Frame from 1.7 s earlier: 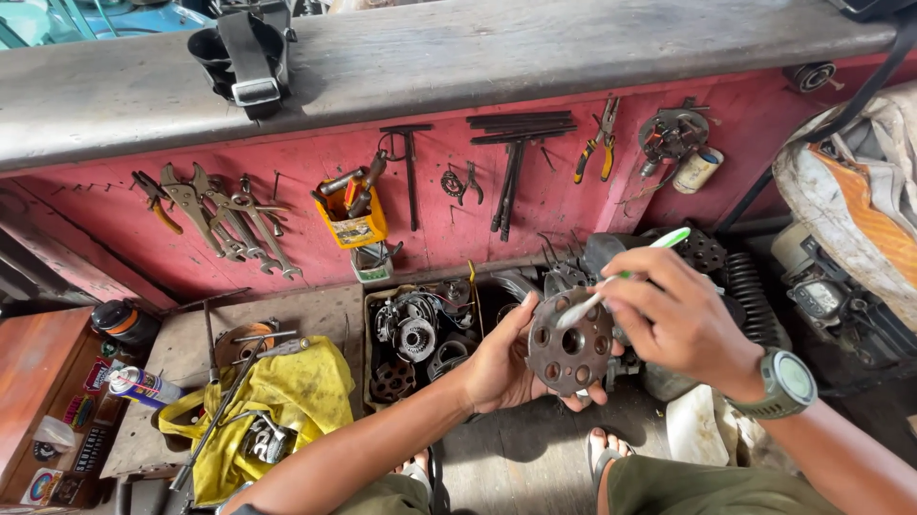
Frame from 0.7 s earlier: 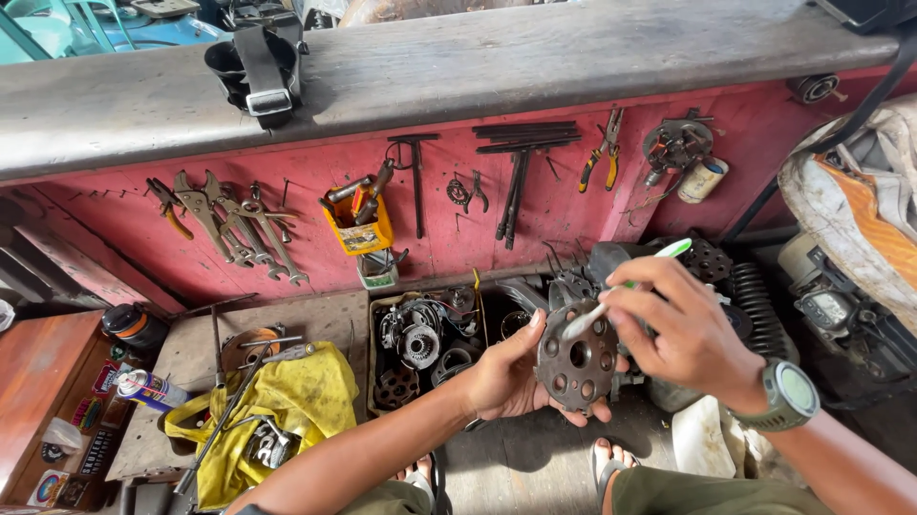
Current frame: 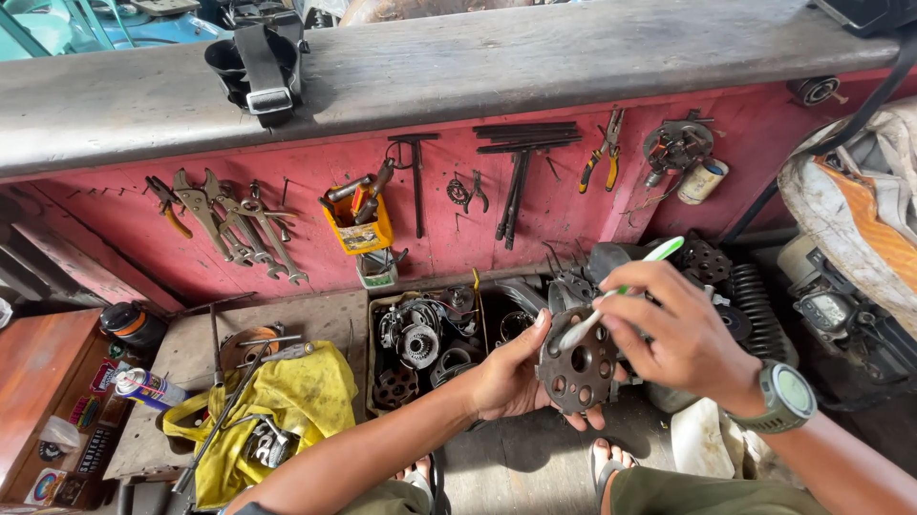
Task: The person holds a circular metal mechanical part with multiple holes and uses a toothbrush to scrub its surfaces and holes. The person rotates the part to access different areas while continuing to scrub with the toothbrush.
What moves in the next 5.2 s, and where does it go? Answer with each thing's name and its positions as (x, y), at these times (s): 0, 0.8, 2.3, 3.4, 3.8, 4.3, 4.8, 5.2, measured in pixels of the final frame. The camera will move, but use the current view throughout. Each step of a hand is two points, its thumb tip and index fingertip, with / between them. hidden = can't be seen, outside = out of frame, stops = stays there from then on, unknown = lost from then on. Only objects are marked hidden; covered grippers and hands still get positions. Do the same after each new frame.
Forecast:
left hand: (545, 312)/(620, 350) (540, 310)/(609, 342) (550, 351)/(603, 318) (545, 357)/(588, 283) (540, 365)/(605, 300) (539, 362)/(599, 293) (533, 349)/(598, 292) (528, 338)/(604, 298)
right hand: (611, 316)/(601, 305) (604, 318)/(597, 306) (630, 289)/(611, 280) (628, 294)/(619, 280) (633, 291)/(624, 282) (624, 299)/(618, 293) (620, 305)/(611, 294) (626, 296)/(616, 285)

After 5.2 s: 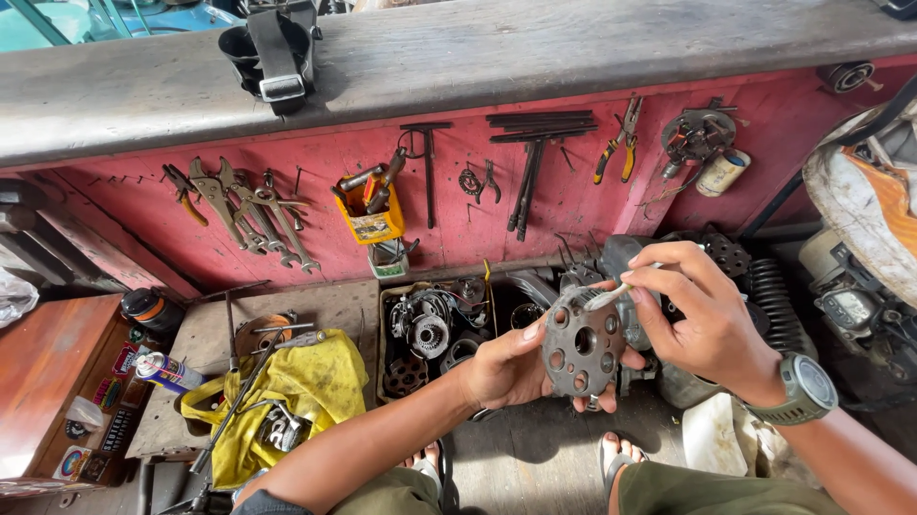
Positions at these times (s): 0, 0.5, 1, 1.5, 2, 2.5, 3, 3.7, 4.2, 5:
round perforated metal disc with hub: (583, 340) (582, 343) (582, 343) (578, 341) (575, 337) (573, 335) (572, 333) stops
left hand: (540, 329)/(617, 290) (537, 322)/(620, 298) (540, 320)/(626, 308) (534, 316)/(627, 310) (533, 307)/(621, 299) (530, 309)/(617, 295) (529, 310)/(614, 293) (526, 306)/(615, 296) (522, 298)/(616, 298) (525, 303)/(607, 289)

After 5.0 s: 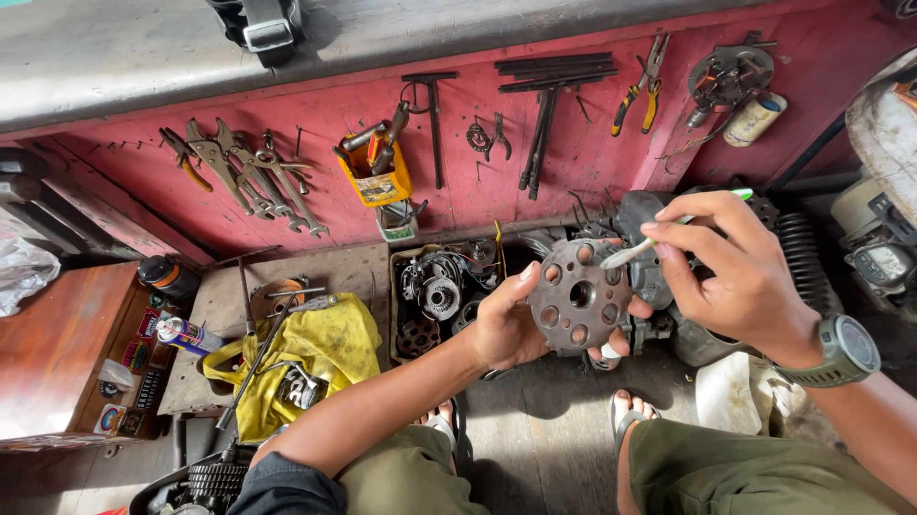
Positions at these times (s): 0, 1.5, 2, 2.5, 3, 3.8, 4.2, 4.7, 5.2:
round perforated metal disc with hub: (580, 295) (641, 262) (642, 267) (643, 271) (564, 314) (538, 296) (546, 297) (549, 302) (537, 301)
white and green toothbrush: (673, 229) (702, 261) (703, 264) (704, 269) (612, 293) (626, 262) (634, 265) (636, 269) (650, 271)
left hand: (536, 265)/(625, 248) (663, 204)/(659, 137) unknown
right hand: (668, 238)/(649, 228) (631, 334)/(679, 257) unknown

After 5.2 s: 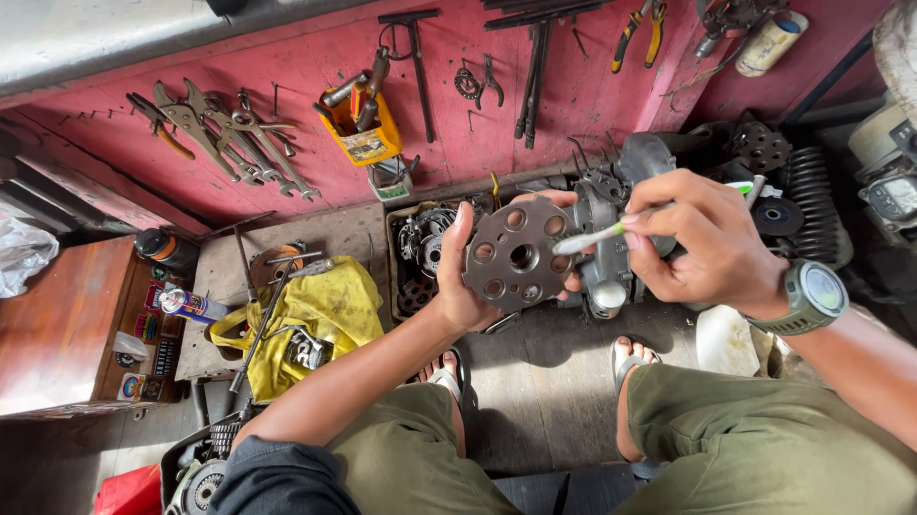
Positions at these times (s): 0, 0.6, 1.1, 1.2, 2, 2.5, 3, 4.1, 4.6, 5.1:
round perforated metal disc with hub: (521, 256) (522, 254) (526, 246) (528, 244) (526, 233) (532, 233) (537, 236) (551, 244) (540, 250) (548, 258)
white and green toothbrush: (640, 219) (648, 217) (648, 219) (646, 217) (641, 218) (602, 243) (618, 246) (646, 188) (635, 196) (624, 218)
left hand: (468, 201)/(573, 199) (475, 221)/(567, 202) (487, 225)/(556, 194) (487, 219)/(559, 195) (501, 220)/(545, 182) (565, 298)/(505, 171) (574, 305)/(514, 184) (457, 189)/(539, 179) (499, 197)/(600, 219) (514, 200)/(602, 235)
right hand: (632, 228)/(639, 225) (634, 226)/(638, 221) (620, 239)/(610, 233) (622, 237)/(610, 232) (614, 228)/(595, 226) (606, 247)/(584, 231) (604, 245)/(582, 243) (611, 218)/(607, 213) (628, 216)/(627, 177) (606, 229)/(599, 222)

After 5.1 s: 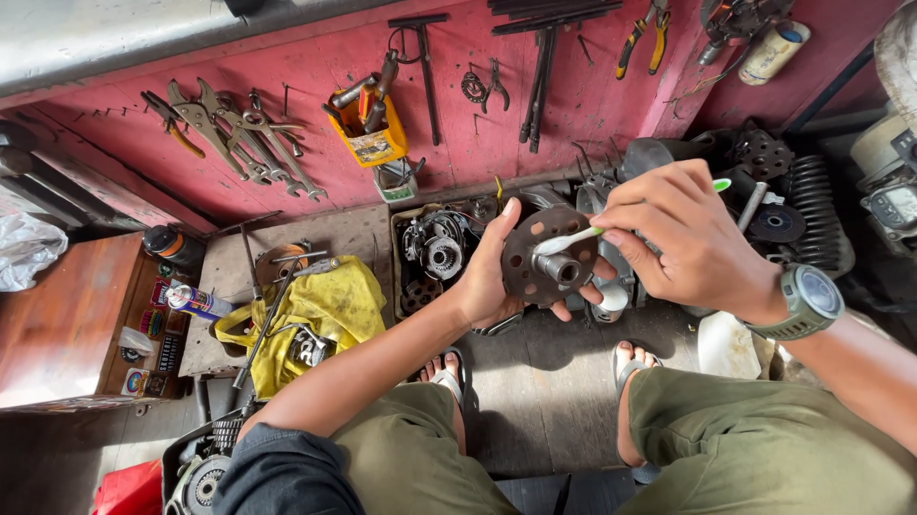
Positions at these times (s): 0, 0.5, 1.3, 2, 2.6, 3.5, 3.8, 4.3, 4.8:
round perforated metal disc with hub: (550, 257) (554, 266) (560, 274) (551, 264) (540, 254) (528, 238) (522, 232) (529, 232) (528, 227)
white and green toothbrush: (625, 219) (640, 188) (623, 203) (643, 187) (639, 196) (609, 211) (612, 206) (593, 219) (600, 213)
left hand: (518, 200)/(603, 236) (528, 207)/(606, 243) (539, 212)/(617, 246) (513, 204)/(607, 238) (497, 198)/(594, 219) (488, 195)/(550, 199) (477, 192)/(539, 189) (487, 196)/(534, 188) (492, 198)/(528, 182)
right hand: (607, 229)/(600, 223) (653, 196)/(614, 210) (612, 226)/(587, 230) (656, 199)/(606, 204) (637, 202)/(622, 196) (605, 213)/(601, 209) (609, 208)/(604, 203) (594, 219)/(592, 218) (595, 213)/(592, 211)

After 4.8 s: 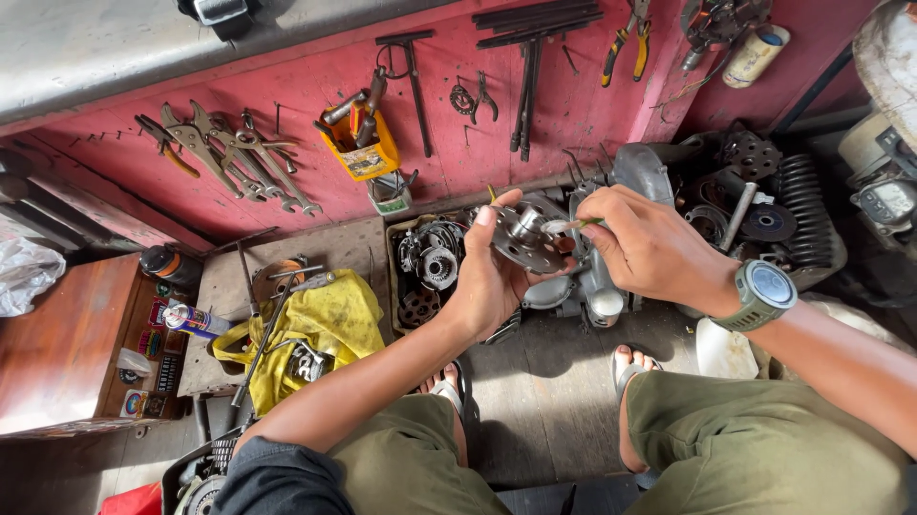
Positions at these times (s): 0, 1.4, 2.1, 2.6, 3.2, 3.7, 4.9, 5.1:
left hand: (484, 210)/(520, 193) (517, 236)/(513, 186) (511, 239)/(522, 189) (493, 232)/(521, 188) (508, 241)/(531, 191) (488, 233)/(528, 192) (489, 240)/(529, 192) (488, 241)/(538, 195)

